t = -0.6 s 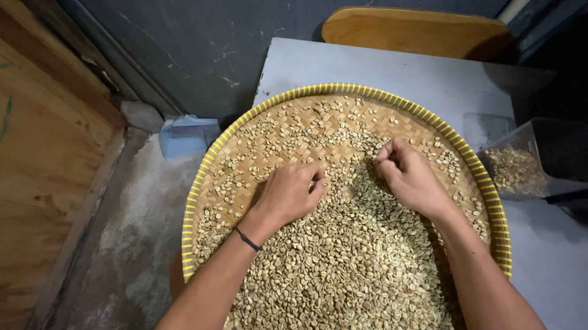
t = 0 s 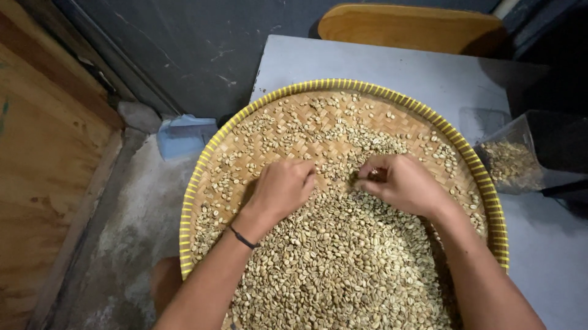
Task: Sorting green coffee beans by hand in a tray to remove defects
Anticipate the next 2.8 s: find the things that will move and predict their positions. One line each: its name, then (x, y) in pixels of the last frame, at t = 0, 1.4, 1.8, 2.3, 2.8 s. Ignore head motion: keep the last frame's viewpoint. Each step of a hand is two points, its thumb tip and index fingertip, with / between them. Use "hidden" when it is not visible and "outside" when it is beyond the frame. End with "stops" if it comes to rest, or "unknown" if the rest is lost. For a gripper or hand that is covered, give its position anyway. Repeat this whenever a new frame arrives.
small bunch of green coffee beans: hidden (295, 182) (293, 181) (281, 181) (268, 181)
left hand: (311, 182)/(311, 184) (298, 194)/(305, 194) (297, 191)/(302, 194) (276, 142)/(279, 151) (275, 192)/(286, 194)
right hand: (363, 191)/(362, 189) (356, 170)/(350, 170) (341, 177)/(324, 181) (301, 203)/(297, 200) (304, 195)/(303, 200)

